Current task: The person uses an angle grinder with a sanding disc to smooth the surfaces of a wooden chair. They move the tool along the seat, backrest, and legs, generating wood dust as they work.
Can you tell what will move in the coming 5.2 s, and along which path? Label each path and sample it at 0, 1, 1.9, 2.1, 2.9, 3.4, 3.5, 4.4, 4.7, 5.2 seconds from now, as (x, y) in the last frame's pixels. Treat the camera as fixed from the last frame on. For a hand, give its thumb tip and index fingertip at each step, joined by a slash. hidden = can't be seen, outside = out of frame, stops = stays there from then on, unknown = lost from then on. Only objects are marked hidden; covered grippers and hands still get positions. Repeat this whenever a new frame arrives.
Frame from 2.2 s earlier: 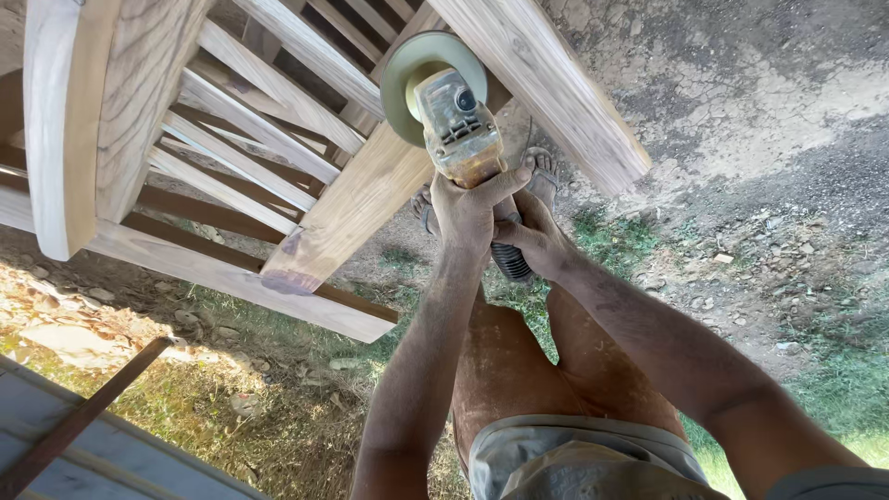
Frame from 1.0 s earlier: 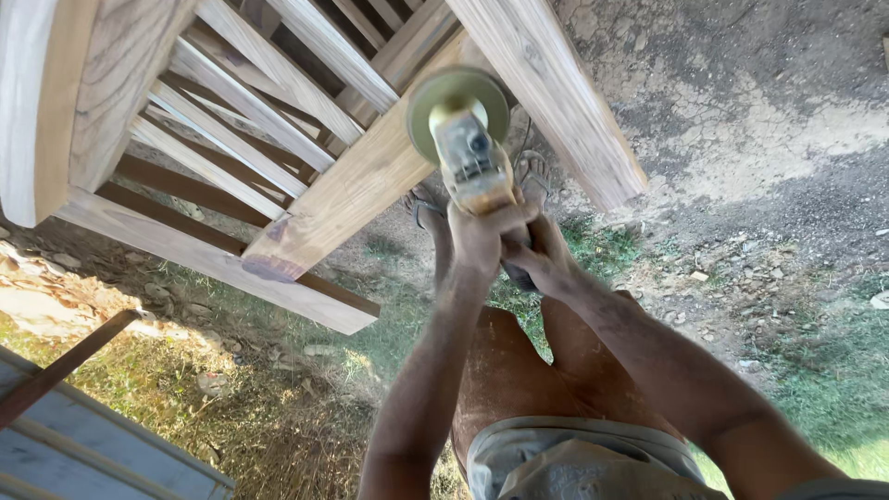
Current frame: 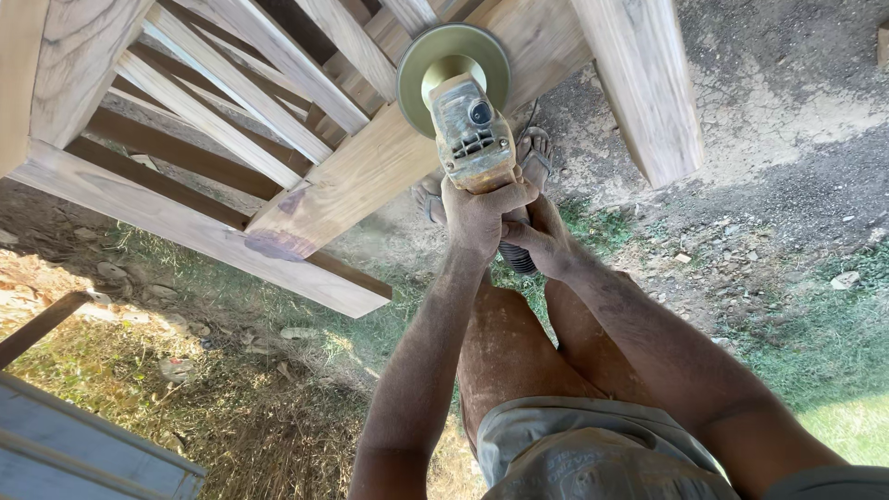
angle grinder with sanding disc: (474, 140) (336, 241) (447, 183) (511, 124) (389, 207) (317, 259) (307, 267) (341, 261) (338, 284) (360, 291)
left hand: (530, 190)/(515, 170) (386, 268)/(369, 244) (496, 225)/(485, 203) (559, 176)/(531, 149) (440, 240)/(426, 224) (360, 282)/(345, 264) (350, 288)/(335, 271) (376, 287)/(371, 277) (375, 306)/(366, 289) (394, 312)/(379, 289)
right hand: (496, 230)/(482, 196) (373, 301)/(372, 246) (478, 272)/(478, 234) (526, 213)/(521, 190) (435, 269)/(424, 239) (357, 308)/(357, 272) (345, 315)/(345, 277) (388, 319)/(395, 272) (372, 338)/(376, 286) (397, 340)/(393, 285)

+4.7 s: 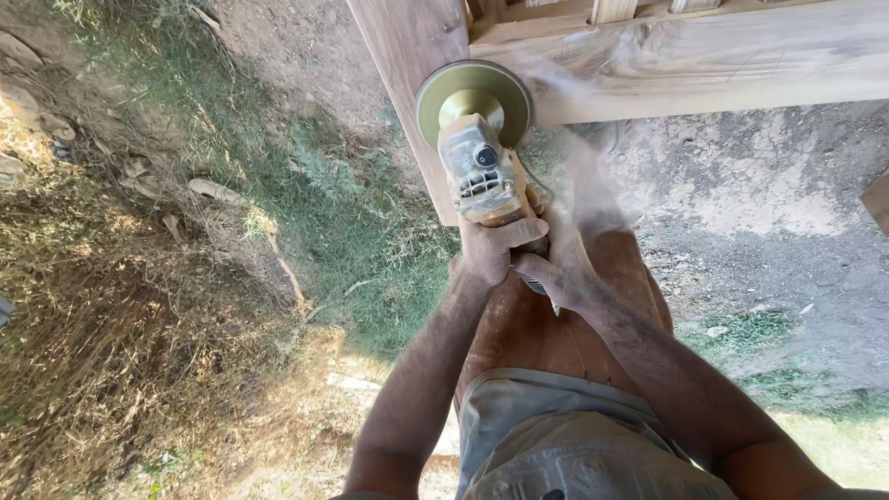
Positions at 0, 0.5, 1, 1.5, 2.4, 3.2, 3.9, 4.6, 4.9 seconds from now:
angle grinder with sanding disc: (485, 178) (498, 197) (496, 221) (456, 144) (485, 226) (507, 186) (516, 175) (500, 176) (487, 158)
left hand: (542, 228)/(529, 200) (554, 243)/(536, 207) (549, 262)/(526, 227) (516, 195)/(499, 153) (540, 265)/(527, 243) (557, 241)/(545, 210) (552, 235)/(546, 207) (551, 233)/(545, 209) (531, 217)/(521, 186)
right hand: (506, 260)/(515, 199) (520, 271)/(528, 207) (525, 291)/(523, 239) (497, 236)/(497, 176) (518, 291)/(525, 234) (523, 267)/(527, 212) (519, 264)/(515, 218) (517, 262)/(515, 211) (496, 244)/(492, 190)

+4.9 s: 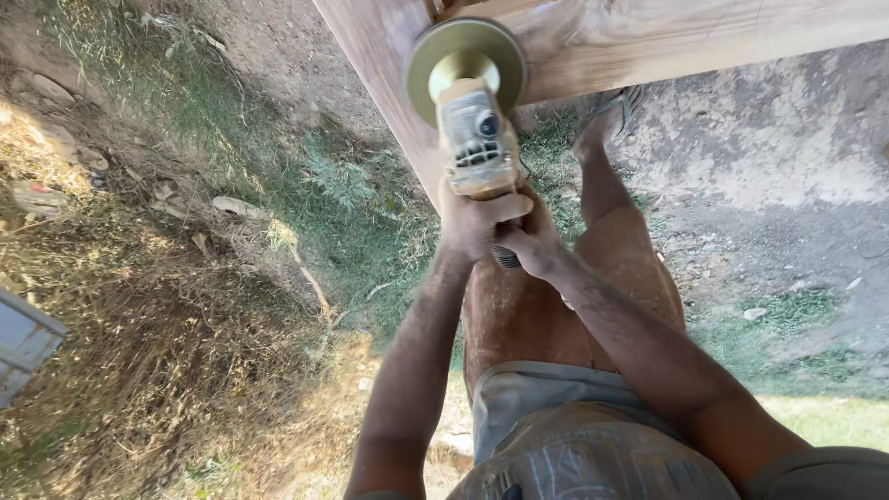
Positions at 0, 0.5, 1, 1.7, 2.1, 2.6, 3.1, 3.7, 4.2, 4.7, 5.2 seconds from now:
angle grinder with sanding disc: (478, 147) (448, 153) (477, 141) (709, 104) (881, 69) (796, 82) (724, 99) (618, 121) (542, 142) (445, 168) (786, 119)
left hand: (524, 201)/(512, 171) (515, 199)/(500, 168) (540, 192)/(531, 164) (756, 179)/(730, 132) outside (851, 167)/(825, 116) (771, 179)/(762, 139) (667, 192)/(662, 167) (594, 204)/(583, 176) (517, 213)/(501, 178) (827, 202)/(785, 142)
right hand: (496, 233)/(487, 180) (502, 235)/(503, 177) (519, 239)/(511, 190) (675, 215)/(670, 175) (776, 189)/(787, 136) (718, 199)/(717, 159) (677, 213)/(680, 158) (595, 222)/(589, 189) (541, 232)/(537, 183) (493, 253)/(498, 204) (722, 225)/(725, 181)

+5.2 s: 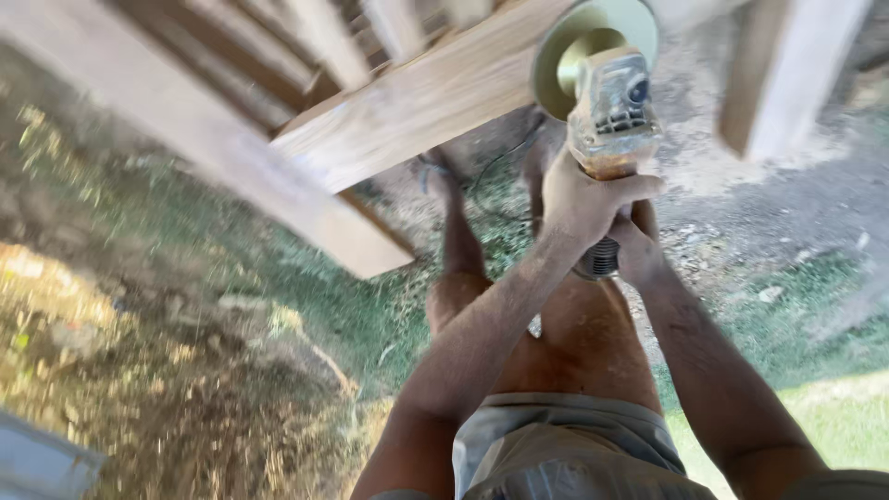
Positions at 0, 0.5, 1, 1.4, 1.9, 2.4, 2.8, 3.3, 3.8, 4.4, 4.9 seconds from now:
angle grinder with sanding disc: (611, 122) (650, 109) (511, 162) (425, 197) (348, 250) (607, 186) (466, 136) (503, 96) (539, 56) (469, 114) (519, 58)
left hand: (656, 185)/(611, 142) (700, 171)/(656, 126) (559, 213)/(550, 186) (481, 238)/(466, 210) (402, 274)/(384, 242) (614, 241)/(589, 195) (495, 143)/(491, 135) (427, 51)/(418, 45) outside (467, 88)/(450, 84) (536, 106)/(510, 51)
right hand: (604, 224)/(599, 184) (620, 215)/(619, 170) (515, 246)/(508, 222) (454, 275)/(444, 226) (409, 309)/(415, 264) (577, 281)/(574, 247) (502, 182)/(498, 162) (451, 56)/(449, 41) (529, 2)/outside (457, 131)/(458, 113) (472, 116)/(483, 79)

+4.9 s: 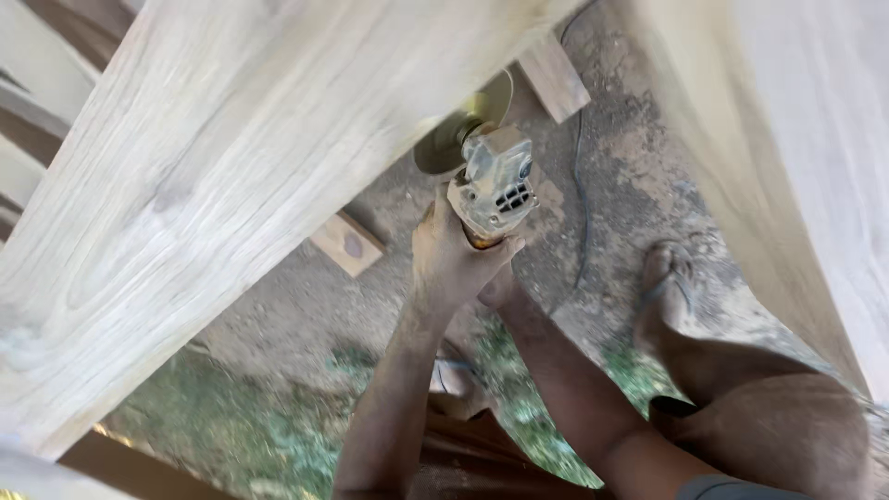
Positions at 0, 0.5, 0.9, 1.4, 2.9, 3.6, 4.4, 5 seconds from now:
angle grinder with sanding disc: (489, 187) (478, 33) (468, 33) (472, 27) (487, 46) (480, 43) (487, 53) (488, 68)
left hand: (517, 242)/(463, 181) (510, 136)/(444, 32) (491, 130)/(419, 34) (498, 131)/(416, 52) (490, 125)/(424, 61) (498, 127)/(422, 54) (497, 130)/(432, 68) (490, 133)/(435, 77)
right hand: (452, 263)/(460, 218) (419, 151)/(423, 85) (413, 154)/(408, 105) (409, 147)/(394, 95) (432, 146)/(399, 122) (428, 156)/(404, 103) (434, 146)/(418, 106) (455, 132)/(421, 116)

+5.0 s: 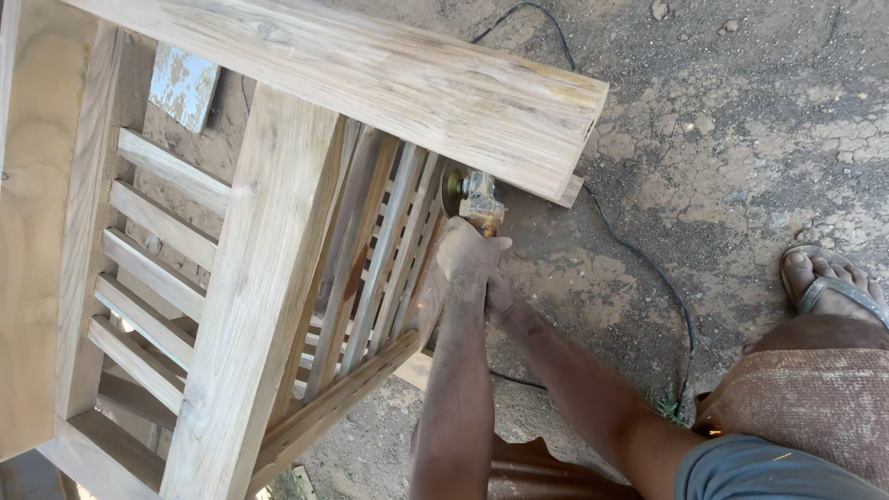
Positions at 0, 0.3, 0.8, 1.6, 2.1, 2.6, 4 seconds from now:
angle grinder with sanding disc: (476, 203) (467, 200) (480, 219) hidden hidden hidden (470, 291)
left hand: (510, 243)/(456, 227) (501, 239)/(444, 226) (511, 244)/(457, 228) (504, 226)/(475, 223) (509, 245)/(488, 241) (512, 253)/(490, 242) (506, 304)/(491, 291)
right hand: (461, 247)/(439, 249) (450, 253)/(432, 241) (461, 247)/(439, 242) (471, 238)/(454, 247) (471, 244)/(455, 253) (475, 229)/(455, 234) (487, 352)/(481, 327)

